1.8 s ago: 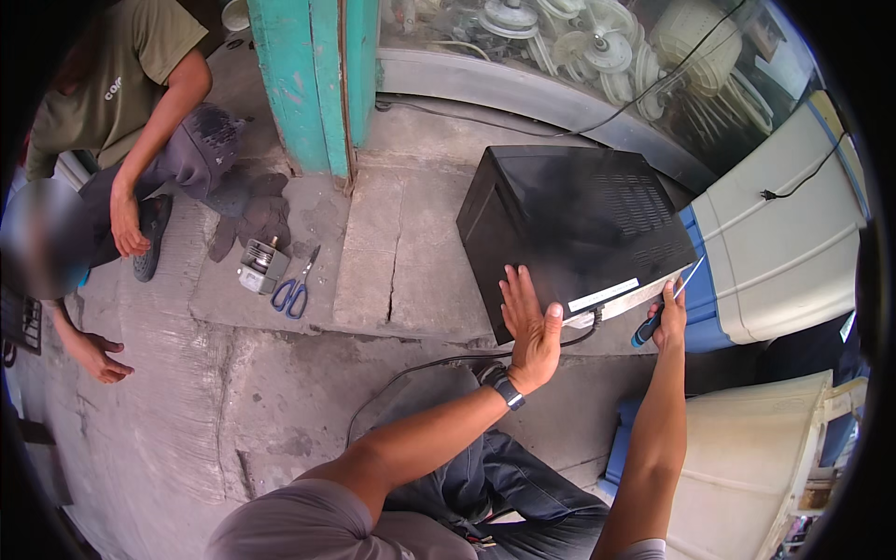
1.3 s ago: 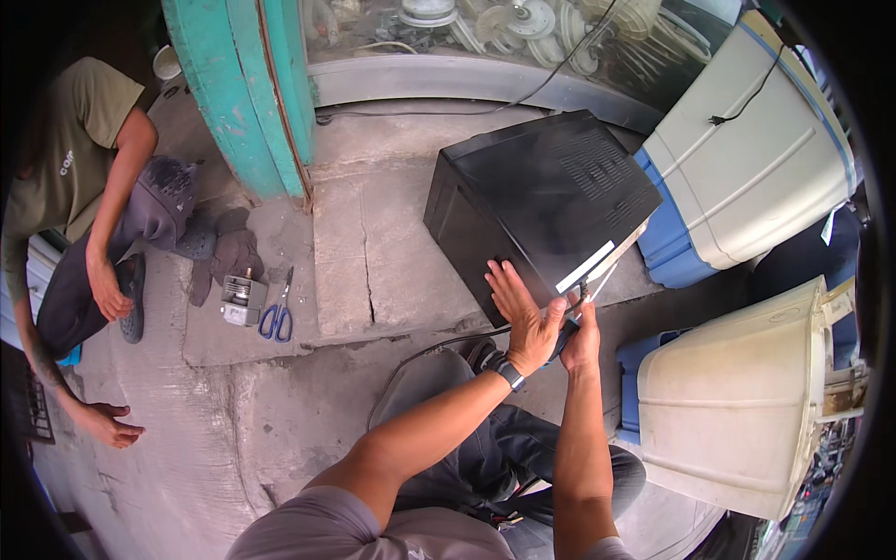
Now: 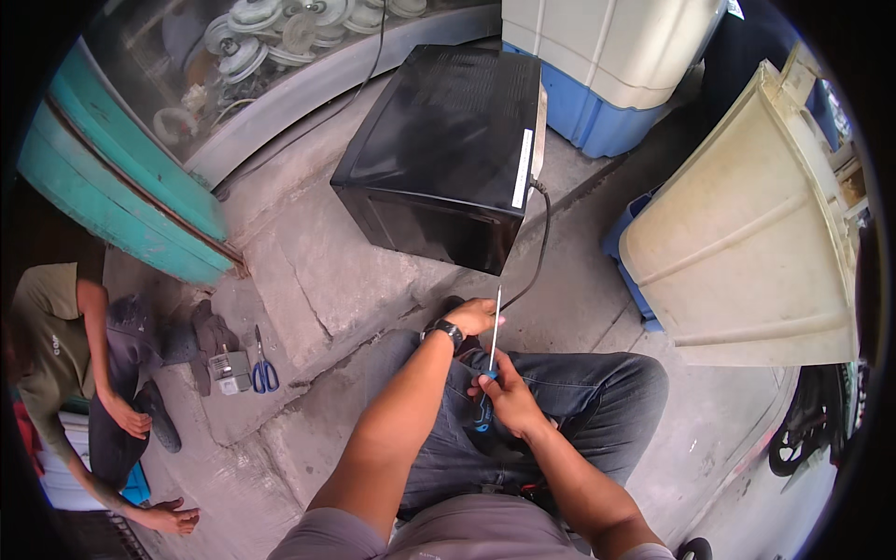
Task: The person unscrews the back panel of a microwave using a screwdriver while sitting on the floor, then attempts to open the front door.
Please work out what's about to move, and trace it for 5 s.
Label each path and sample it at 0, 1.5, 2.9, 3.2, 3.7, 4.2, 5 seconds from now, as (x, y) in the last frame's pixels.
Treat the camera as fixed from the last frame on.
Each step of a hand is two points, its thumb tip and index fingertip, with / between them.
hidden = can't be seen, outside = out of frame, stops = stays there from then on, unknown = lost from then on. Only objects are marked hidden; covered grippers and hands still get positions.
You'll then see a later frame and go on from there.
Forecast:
blue-handled screwdriver: (491, 367) (431, 334) (429, 330) (422, 341) (419, 351) stops
left hand: (509, 315)/(504, 309) (441, 275)/(443, 270) (447, 271)/(447, 275) (444, 268)/(449, 276) (445, 278)/(440, 276) (444, 279)/(436, 276) (441, 281)/(436, 264)
right hand: (484, 377)/(488, 352) (416, 352)/(412, 341) (416, 349)/(413, 336) (411, 347)/(411, 333) (417, 343)/(414, 329) (410, 344)/(411, 331) (410, 343)/(410, 330)

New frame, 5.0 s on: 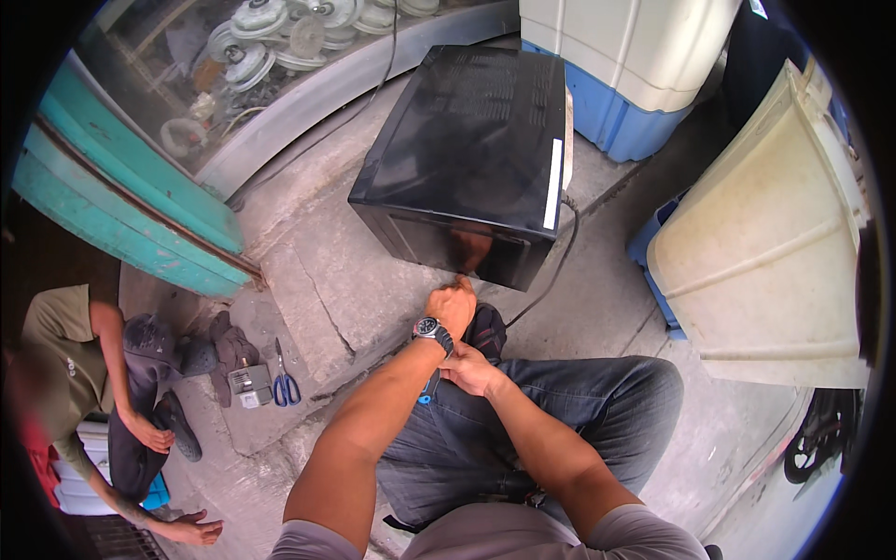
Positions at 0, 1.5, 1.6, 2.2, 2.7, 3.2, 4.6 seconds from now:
blue-handled screwdriver: (435, 368) (441, 363) (442, 364) (447, 361) (435, 382) (403, 355) (405, 349)
left hand: (462, 293)/(456, 275) (463, 281)/(462, 278) (465, 280)/(464, 278) (464, 274)/(466, 279) (291, 328)/(287, 334) (346, 311)/(344, 309) (417, 274)/(417, 266)
right hand: (431, 358)/(431, 344) (431, 359)/(432, 334) (438, 360)/(433, 336) (430, 358)/(437, 348) (422, 386)/(427, 379) (392, 352)/(395, 349) (400, 344)/(391, 332)

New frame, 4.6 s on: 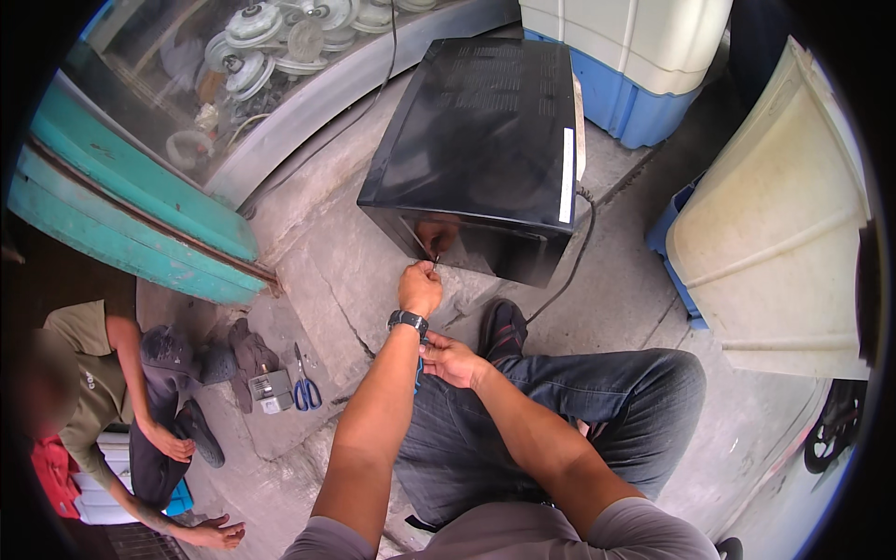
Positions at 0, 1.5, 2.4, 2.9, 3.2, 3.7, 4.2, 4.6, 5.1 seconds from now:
blue-handled screwdriver: (421, 350) (434, 327) (434, 326) (429, 333) (424, 330) (428, 334) (428, 341) (451, 355) (512, 372)
right hand: (416, 345)/(407, 333) (406, 348)/(408, 325) (408, 343)/(411, 322) (404, 347)/(405, 332) (401, 348)/(400, 331) (413, 347)/(407, 324) (414, 343)/(426, 336) (438, 358)/(449, 350) (494, 379)/(502, 371)

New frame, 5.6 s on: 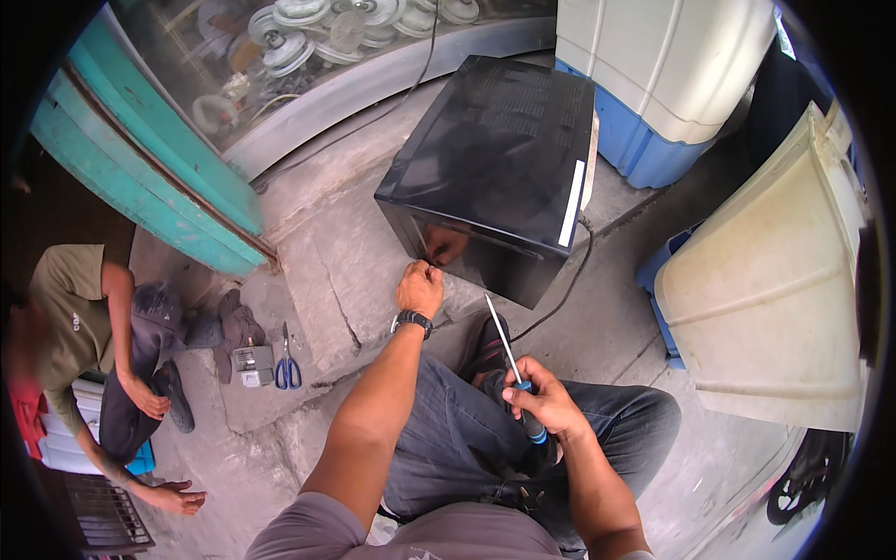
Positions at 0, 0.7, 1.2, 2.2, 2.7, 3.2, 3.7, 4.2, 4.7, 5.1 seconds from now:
black microwave oven: (494, 174) (494, 174) (496, 170) (480, 177) (452, 192) (452, 195) (434, 207) stops
blue-handled screwdriver: (521, 381) (570, 310) (509, 327) (603, 209) (539, 278) (543, 307) (534, 338) (585, 336) (580, 317) (575, 314)
left hand: (434, 268)/(428, 272) (296, 307)/(290, 314) (396, 200)/(367, 188) (399, 252)/(360, 228) (281, 219)/(276, 206) (297, 218)/(277, 218) (333, 276)/(307, 262) (540, 304)/(541, 297) (529, 294)/(527, 283) (526, 291)/(524, 280)
right hand: (503, 394)/(512, 386) (565, 295)/(571, 271) (499, 315)/(523, 282) (607, 175)/(596, 181) (515, 273)/(551, 263) (523, 295)/(546, 276) (516, 350)/(530, 320) (590, 358)/(577, 331) (598, 331)/(599, 328) (596, 326)/(596, 324)

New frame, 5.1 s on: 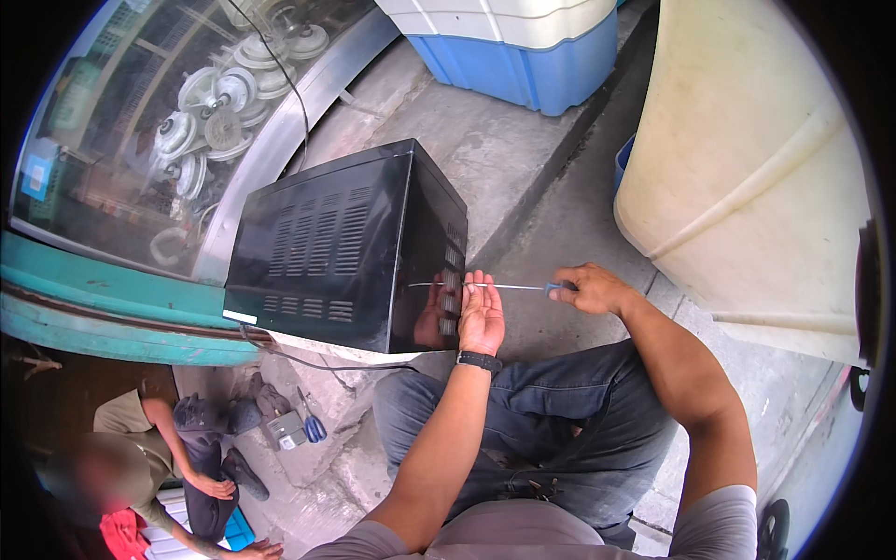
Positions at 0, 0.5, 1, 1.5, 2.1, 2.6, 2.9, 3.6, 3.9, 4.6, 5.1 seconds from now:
left hand: (472, 285)/(470, 273) (469, 284)/(468, 274) (486, 279)/(491, 278) (487, 281)/(488, 274) (488, 271)/(492, 271) (488, 271)/(490, 271) (486, 276)/(488, 276) (488, 278)/(487, 272) (471, 281)/(474, 276) stops
right hand: (554, 295)/(559, 289) (540, 286)/(553, 300) (547, 288)/(561, 275) (565, 286)/(572, 265) (576, 293)/(573, 265) (564, 288)/(563, 265) (557, 302)/(557, 286) (551, 292)/(547, 265) (547, 302)/(544, 288) (525, 290)/(538, 288) (520, 301)/(519, 284)

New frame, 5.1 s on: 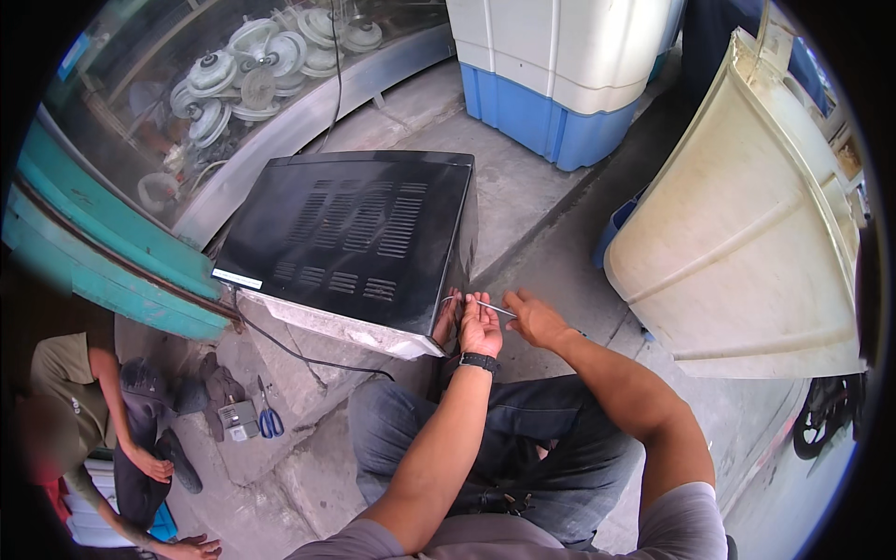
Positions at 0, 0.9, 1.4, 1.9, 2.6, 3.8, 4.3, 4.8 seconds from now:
black microwave oven: (350, 251) (350, 251) (357, 253) (369, 235) (375, 233) (362, 237) (357, 235) (351, 235)
blue-handled screwdriver: (507, 314) (545, 328) (498, 364) (511, 336) (508, 335) (506, 357) (500, 358) (409, 349)
left hand: (468, 295)/(470, 294) (264, 395)/(260, 395) (245, 306)/(228, 296) (286, 306)/(267, 292) (262, 305)/(277, 299) (296, 324)/(298, 307) (316, 246)/(332, 253) (317, 261)/(330, 274)
right hand: (510, 324)/(512, 308) (538, 329)/(536, 331) (459, 356)/(489, 307) (501, 300)/(503, 301) (497, 295)/(496, 296) (493, 301)/(504, 308) (486, 311)/(507, 308) (394, 284)/(395, 269)

